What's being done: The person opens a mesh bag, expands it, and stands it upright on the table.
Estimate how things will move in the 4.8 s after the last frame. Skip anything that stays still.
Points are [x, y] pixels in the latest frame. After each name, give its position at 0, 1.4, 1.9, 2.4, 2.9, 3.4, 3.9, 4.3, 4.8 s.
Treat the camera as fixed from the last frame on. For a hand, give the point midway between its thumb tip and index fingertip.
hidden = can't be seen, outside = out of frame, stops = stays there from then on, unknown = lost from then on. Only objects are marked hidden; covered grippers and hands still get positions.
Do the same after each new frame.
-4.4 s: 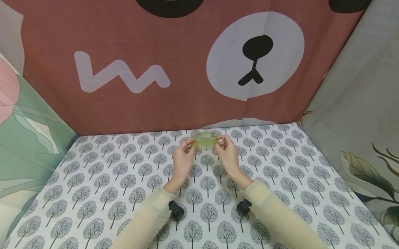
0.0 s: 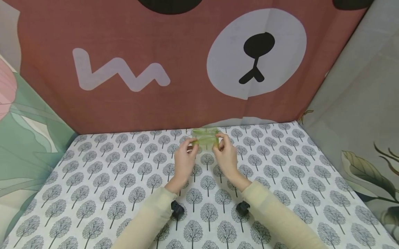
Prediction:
green mesh drawstring bag: [205, 138] [204, 135] [205, 133] [205, 132] [204, 131] [204, 131] [204, 130] [202, 130] [196, 128]

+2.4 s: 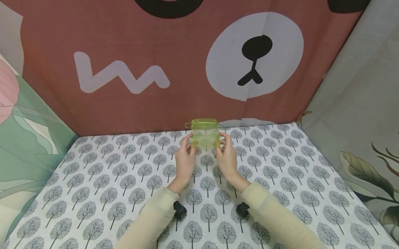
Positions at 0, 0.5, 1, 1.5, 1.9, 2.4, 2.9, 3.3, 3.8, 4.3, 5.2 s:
green mesh drawstring bag: [204, 133] [203, 132] [204, 132] [204, 131] [201, 131] [196, 129] [194, 129] [194, 130] [197, 133] [200, 137] [203, 146]
left hand: [195, 138] [197, 138] [196, 139] [201, 145] [199, 146] [193, 144] [189, 141] [189, 143] [194, 146] [195, 145] [202, 153]
right hand: [219, 138] [218, 137] [218, 136] [218, 135] [214, 137] [214, 138] [210, 147] [207, 148] [209, 145] [213, 143] [211, 145]

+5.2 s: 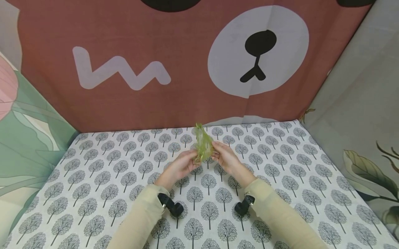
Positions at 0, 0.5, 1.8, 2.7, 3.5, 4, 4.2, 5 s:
left hand: [203, 151] [198, 145] [197, 144] [197, 145] [197, 146] [198, 147] [198, 149] [200, 152]

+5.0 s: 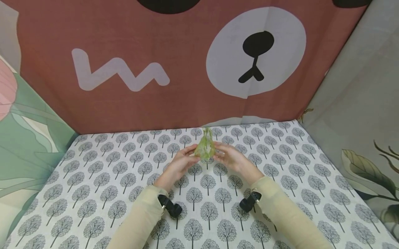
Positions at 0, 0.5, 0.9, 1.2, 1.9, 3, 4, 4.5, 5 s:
green mesh drawstring bag: [206, 146] [206, 146] [205, 148] [205, 149] [205, 153] [204, 157] stops
left hand: [200, 152] [201, 153] [202, 154] [202, 156] [201, 158] [193, 150] [197, 161] [198, 162] [196, 164]
right hand: [215, 145] [213, 149] [212, 151] [212, 152] [212, 154] [215, 146] [210, 159] stops

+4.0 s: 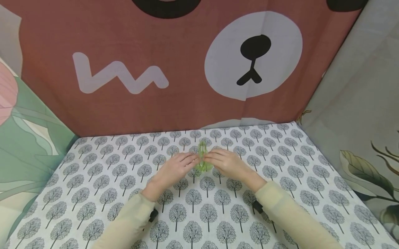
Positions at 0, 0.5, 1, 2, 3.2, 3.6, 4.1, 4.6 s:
left hand: [196, 162] [197, 164] [195, 166] [193, 162] [197, 158] [197, 157] stops

